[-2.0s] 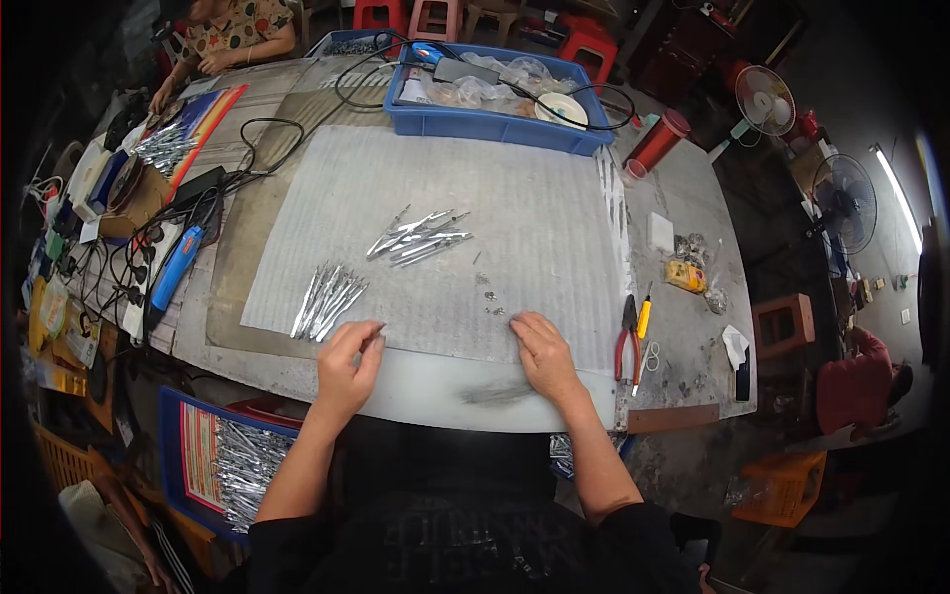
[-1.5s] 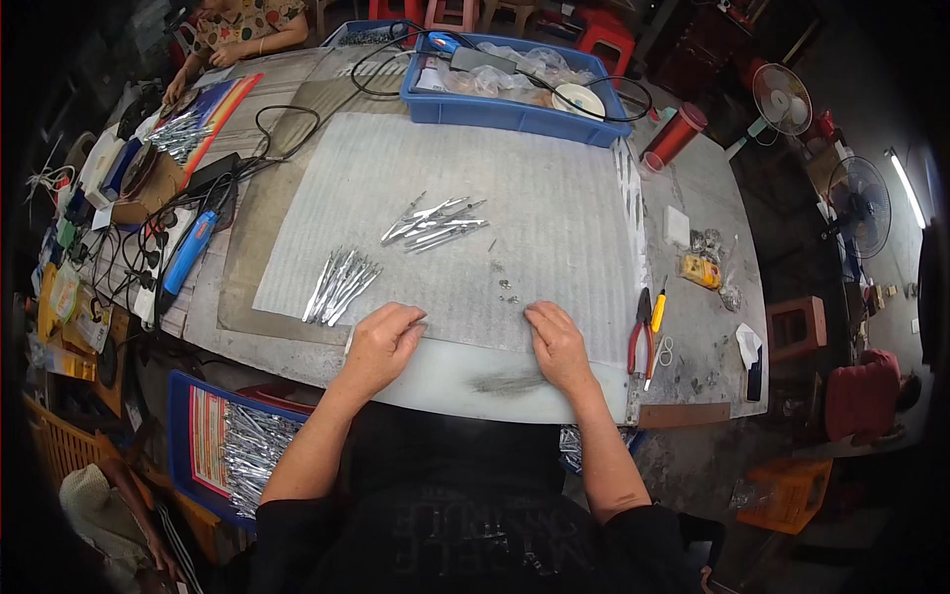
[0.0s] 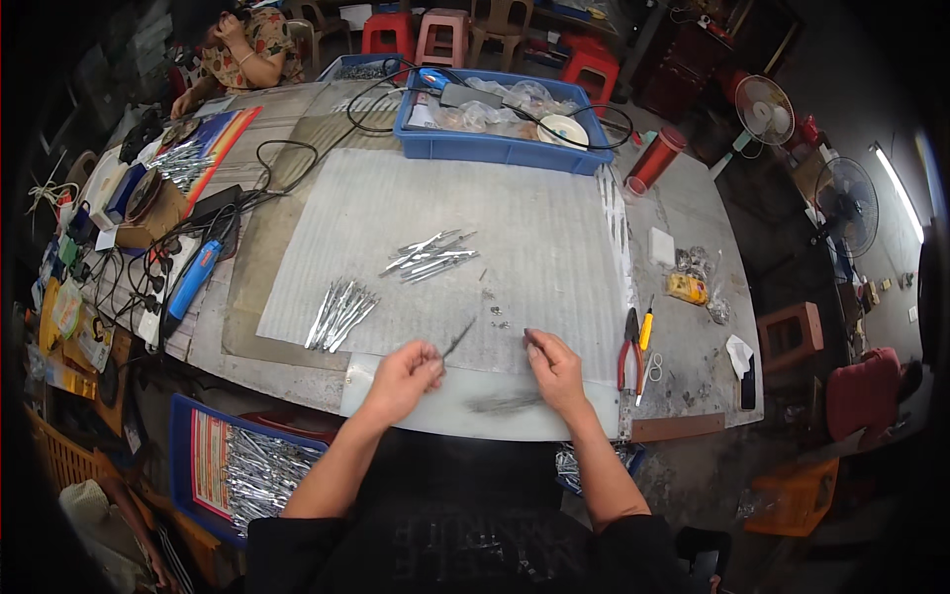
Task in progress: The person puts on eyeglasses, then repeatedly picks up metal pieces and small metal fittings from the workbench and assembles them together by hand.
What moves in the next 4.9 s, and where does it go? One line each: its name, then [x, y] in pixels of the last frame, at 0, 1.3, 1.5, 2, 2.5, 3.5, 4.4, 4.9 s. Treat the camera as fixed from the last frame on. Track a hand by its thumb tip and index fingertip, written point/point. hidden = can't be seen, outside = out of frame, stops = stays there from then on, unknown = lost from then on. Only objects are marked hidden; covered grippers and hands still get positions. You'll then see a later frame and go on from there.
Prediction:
slender silver metal piece: [454, 343] [458, 373] [458, 375] [459, 376] [460, 376] [452, 364] [471, 369] [476, 374]
small metal fitting: hidden hidden hidden hidden hidden [496, 314] [484, 367] [487, 367]
left hand: [438, 363]/[437, 362] [450, 386]/[453, 379] [450, 387]/[453, 379] [451, 388]/[455, 380] [453, 388]/[455, 380] [447, 372]/[453, 367] [476, 378]/[475, 369] [478, 386]/[479, 376]
right hand: [531, 350]/[526, 335] [492, 308]/[493, 304] [497, 307]/[499, 304] [490, 317]/[492, 315] [495, 316]/[497, 313] [501, 321]/[501, 320] [490, 370]/[491, 367] [492, 372]/[494, 370]

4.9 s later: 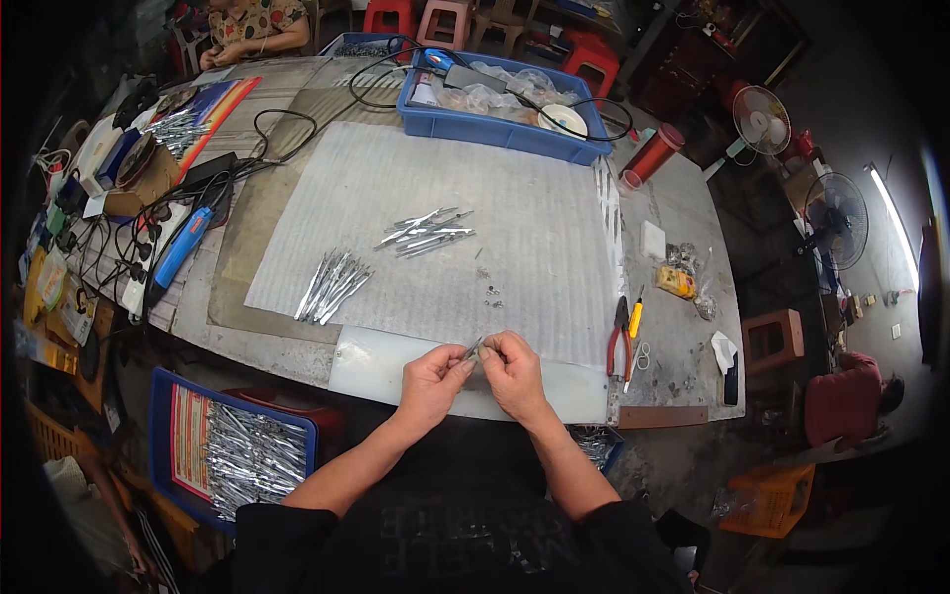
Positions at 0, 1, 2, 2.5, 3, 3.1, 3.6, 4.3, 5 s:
small metal fitting: hidden hidden hidden hidden hidden hidden [511, 304] [490, 339] [489, 343]
left hand: [471, 364]/[471, 354] [473, 364]/[470, 349] [458, 355]/[458, 345] [458, 357]/[457, 347] [458, 357]/[457, 347] [457, 357]/[457, 347] [455, 356]/[455, 342] [461, 356]/[466, 335] [475, 362]/[483, 341]
right hand: [486, 350]/[487, 349] [487, 349]/[485, 347] [510, 307]/[512, 303] [510, 306]/[512, 306] [522, 307]/[522, 305] [520, 309]/[521, 306] [517, 311]/[519, 312] [494, 340]/[489, 337] [493, 346]/[489, 343]

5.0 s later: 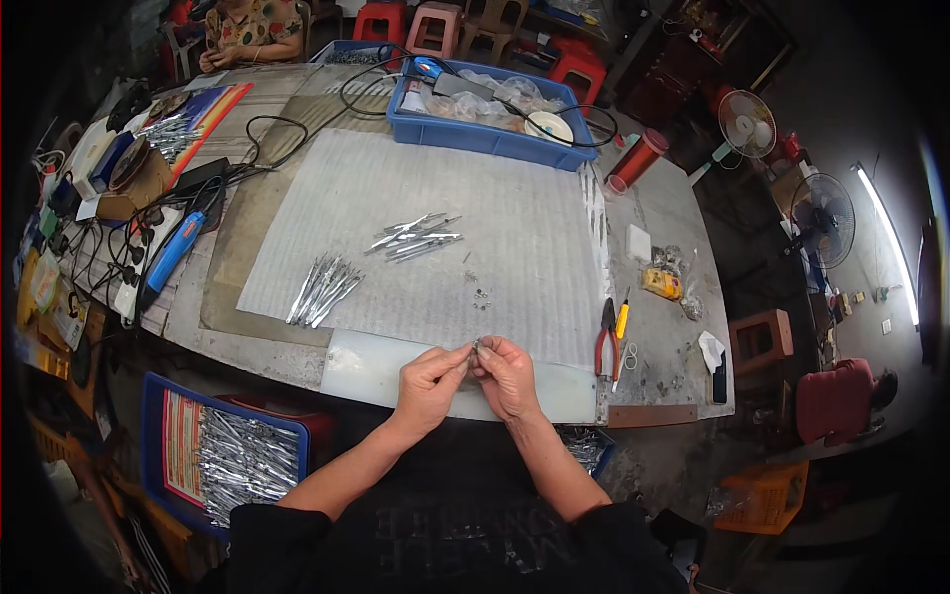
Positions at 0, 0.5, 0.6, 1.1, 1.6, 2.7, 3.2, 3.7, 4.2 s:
right hand: [482, 347]/[478, 345] [485, 346]/[473, 345] [485, 345]/[474, 345] [481, 341]/[472, 346] [487, 336]/[475, 346] [489, 334]/[478, 349] [496, 327]/[488, 335] [488, 335]/[484, 334] [491, 335]/[483, 337]

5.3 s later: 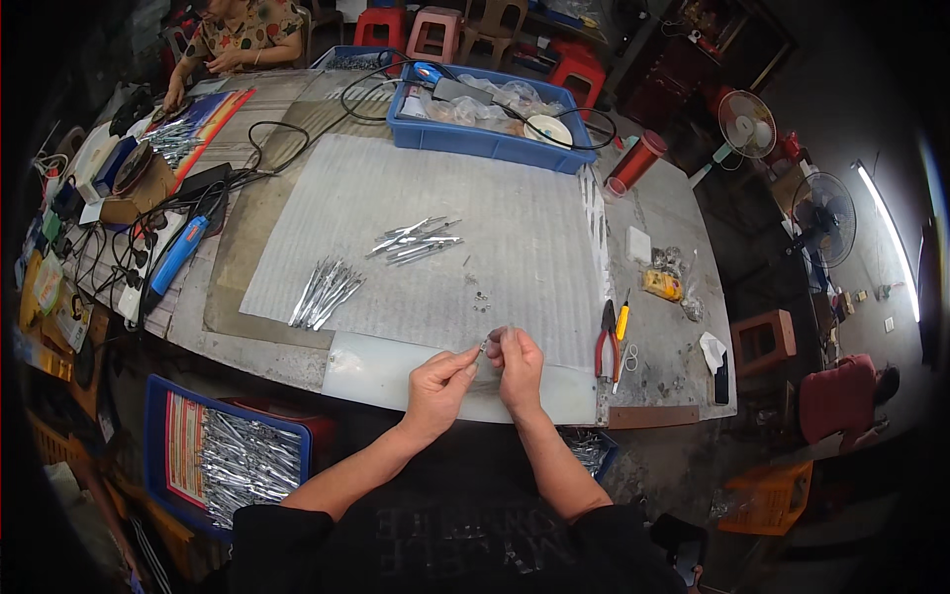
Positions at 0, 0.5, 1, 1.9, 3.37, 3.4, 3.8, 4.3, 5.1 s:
slender silver metal piece: [479, 347] [479, 348] [479, 348] [486, 351] [482, 381] [472, 382] [484, 382] [445, 387] [463, 388]
left hand: [473, 368]/[479, 348] [474, 366]/[479, 346] [472, 366]/[479, 347] [479, 367]/[485, 349] [455, 387]/[475, 376] [446, 389]/[467, 378] [457, 390]/[476, 380] [422, 392]/[439, 385] [436, 400]/[456, 391]
right hand: [501, 331]/[490, 340] [484, 348]/[482, 349] [484, 349]/[484, 349] [492, 349]/[487, 352] [545, 370]/[544, 364] stops

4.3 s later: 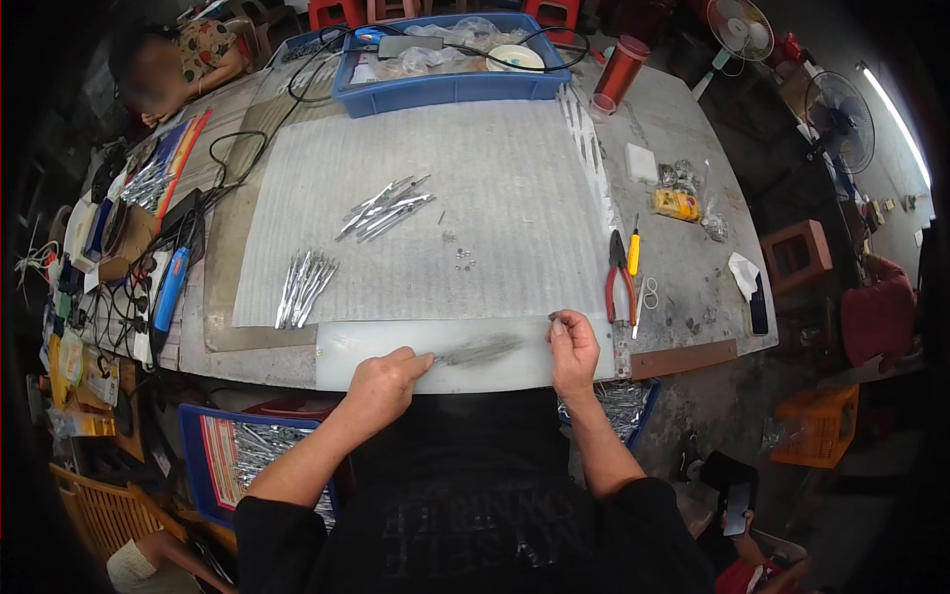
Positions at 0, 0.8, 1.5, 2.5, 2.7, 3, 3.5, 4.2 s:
slender silver metal piece: [441, 359] [460, 358] [490, 354] hidden hidden hidden hidden hidden
slender silver metal piece: hidden hidden hidden hidden hidden hidden [362, 230] [477, 344]
left hand: [418, 369]/[434, 359] [434, 375]/[453, 363] [463, 373]/[483, 360] [286, 278]/[286, 266] [321, 249]/[319, 238] [353, 230]/[351, 228] [352, 247]/[349, 244] [467, 364]/[469, 355]
right hand: [555, 321]/[551, 314] [557, 322]/[554, 314] [561, 321]/[558, 314] [564, 319]/[561, 312] [564, 320]/[560, 312] [560, 321]/[556, 314] [555, 321]/[551, 316] [485, 324]/[484, 320]

